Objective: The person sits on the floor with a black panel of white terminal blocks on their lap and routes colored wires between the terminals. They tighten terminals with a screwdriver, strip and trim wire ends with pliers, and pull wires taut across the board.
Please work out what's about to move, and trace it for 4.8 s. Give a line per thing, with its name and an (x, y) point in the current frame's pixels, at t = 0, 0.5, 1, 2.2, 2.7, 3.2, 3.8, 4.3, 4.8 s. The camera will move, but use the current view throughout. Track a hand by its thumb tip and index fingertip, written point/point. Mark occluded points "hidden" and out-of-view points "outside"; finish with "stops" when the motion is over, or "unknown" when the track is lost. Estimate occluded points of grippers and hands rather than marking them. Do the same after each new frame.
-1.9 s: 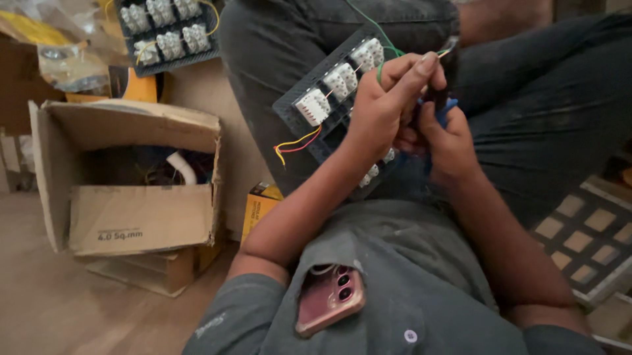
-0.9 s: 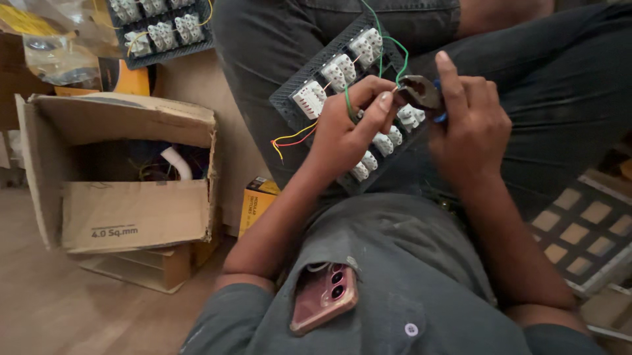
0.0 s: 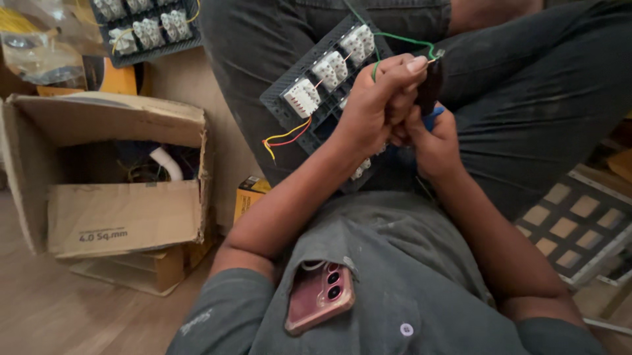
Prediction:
blue-handled pliers: (428, 106) (430, 108) (432, 102) (433, 87) (428, 89) (431, 82) (433, 90) (447, 87) (433, 93)
long green wire: (425, 51) (430, 55) (431, 53) (398, 66) (398, 63) (403, 60) (408, 62) (433, 52) (421, 47)
left hand: (413, 63)/(406, 86) (414, 68)/(402, 93) (406, 69)/(395, 93) (382, 78)/(377, 102) (374, 75)/(375, 101) (377, 70)/(377, 99) (390, 74)/(391, 101) (404, 68)/(417, 87) (390, 62)/(391, 92)
right hand: (415, 109)/(404, 116) (418, 109)/(408, 115) (421, 107)/(407, 112) (425, 95)/(442, 49) (413, 92)/(423, 69) (421, 89)/(435, 59) (418, 94)/(432, 70) (420, 90)/(421, 70) (421, 88)/(414, 101)

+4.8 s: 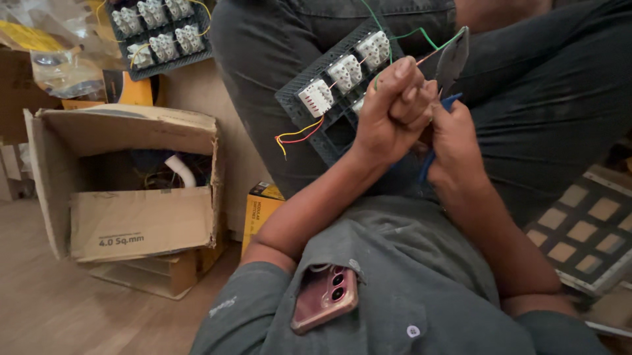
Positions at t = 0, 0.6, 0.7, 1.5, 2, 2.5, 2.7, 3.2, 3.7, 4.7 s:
blue-handled pliers: (444, 94) (452, 81) (450, 78) (437, 76) (438, 73) (436, 75) (436, 78) (437, 79) (510, 73) (506, 77)
long green wire: (431, 47) (408, 54) (404, 53) (410, 49) (413, 52) (411, 56) (412, 55) (409, 54) (442, 84) (425, 94)
left hand: (399, 64)/(401, 94) (376, 64)/(381, 96) (369, 60)/(375, 92) (386, 66)/(390, 100) (391, 78)/(394, 110) (385, 75)/(389, 108) (383, 73)/(388, 107) (386, 75)/(390, 106) (414, 116)/(405, 142) (355, 152)/(377, 130)
right hand: (432, 89)/(425, 102) (439, 89)/(462, 48) (444, 89)/(471, 44) (428, 80)/(458, 40) (426, 81)/(452, 41) (424, 83)/(457, 44) (426, 87)/(461, 46) (429, 90)/(452, 56) (504, 58)/(537, 39) (526, 51)/(523, 44)

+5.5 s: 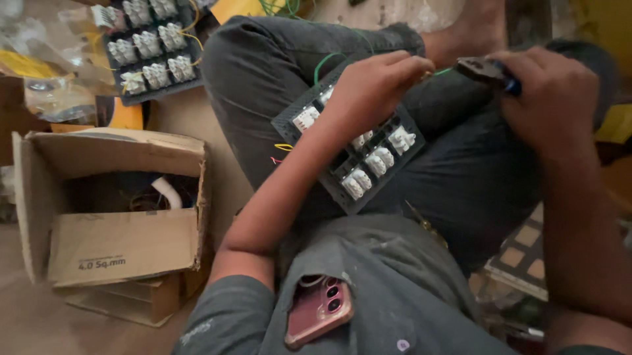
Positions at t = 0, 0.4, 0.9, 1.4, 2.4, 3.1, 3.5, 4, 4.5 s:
blue-handled pliers: (496, 76) (436, 70) (410, 72) (412, 68) (403, 74) (414, 81) (531, 67) (463, 178) (429, 162)
long green wire: (434, 72) (405, 30) (404, 42) (406, 47) (404, 54) (404, 65) (334, 89) (358, 121) (365, 124)
left hand: (419, 81)/(431, 65) (399, 41)/(400, 29) (404, 51)/(404, 37) (406, 59)/(405, 43) (421, 78)/(394, 67) (426, 84)/(389, 78) (415, 100)/(391, 95) (350, 146)/(340, 138) (348, 164)/(347, 152)
right hand: (497, 77)/(502, 62) (426, 76)/(423, 71) (408, 73)/(413, 60) (407, 69)/(414, 65) (401, 76)/(395, 62) (401, 85)/(396, 71) (563, 5)/(525, 22) (468, 184)/(496, 151) (373, 154)/(370, 136)

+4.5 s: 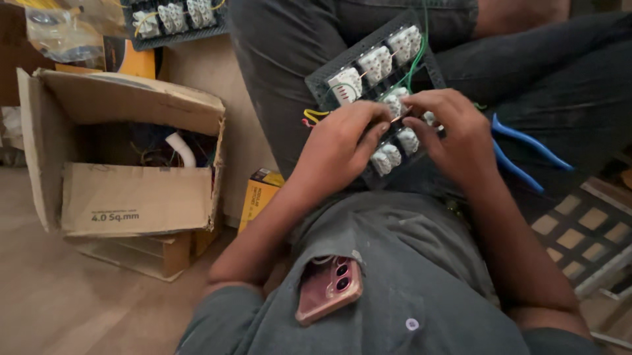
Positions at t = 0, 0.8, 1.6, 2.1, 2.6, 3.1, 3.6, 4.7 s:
long green wire: (407, 87) (482, 79) (471, 92) (461, 88) (462, 88) (463, 96) (465, 94) (428, 77)
left hand: (384, 130)/(385, 117) (472, 75)/(471, 69) (460, 96)/(464, 86) (452, 93)/(453, 84) (452, 96)/(450, 88) (453, 96)/(454, 91) (451, 95)/(454, 89) (430, 91)/(438, 83)
right hand: (408, 122)/(410, 101) (496, 85)/(497, 76) (477, 101)/(490, 102) (472, 98)/(481, 86) (473, 94)/(477, 93) (480, 101)/(476, 105) (480, 102)/(490, 93) (459, 83)/(442, 73)

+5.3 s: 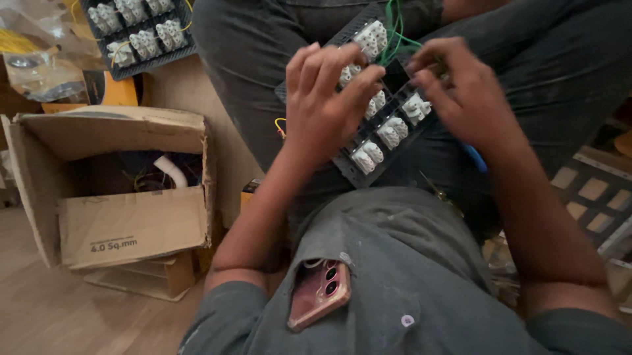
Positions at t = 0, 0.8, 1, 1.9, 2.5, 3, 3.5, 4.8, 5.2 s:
long green wire: (399, 47) (399, 60) (398, 57) (398, 48) (396, 53) (396, 54) (406, 62) (266, 156) (213, 130)
left hand: (375, 87)/(378, 72) (416, 116)/(387, 105) (402, 106)/(386, 104) (370, 107)/(364, 101) (371, 108)/(367, 96) (367, 114)/(371, 102) (378, 109)/(376, 100) (90, 323)/(117, 282) outside
right hand: (424, 76)/(421, 63) (420, 94)/(399, 84) (408, 95)/(401, 84) (390, 86)/(386, 76) (390, 82)/(384, 74) (385, 83)/(381, 74) (413, 82)/(407, 78) (377, 105)/(376, 59) (352, 88)/(348, 51)

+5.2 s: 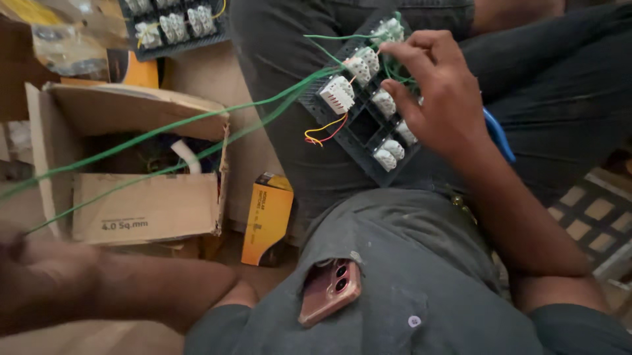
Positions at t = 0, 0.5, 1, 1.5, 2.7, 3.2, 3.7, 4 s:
long green wire: (237, 116) (222, 115) (227, 97) (433, 179) (515, 305) outside outside (590, 95)
black panel with white terminal blocks: (377, 101) (377, 101) (377, 101) (377, 101) hidden (513, 137) (513, 137) (522, 96)
left hand: outside/(1, 254) (28, 185)/(49, 194) (89, 227)/(112, 205) (467, 296)/(482, 271) (359, 274)/(348, 244) (381, 180)/(364, 96) outside (470, 130)/(504, 77)
right hand: (386, 84)/(389, 47) (394, 31)/(392, 1) unknown

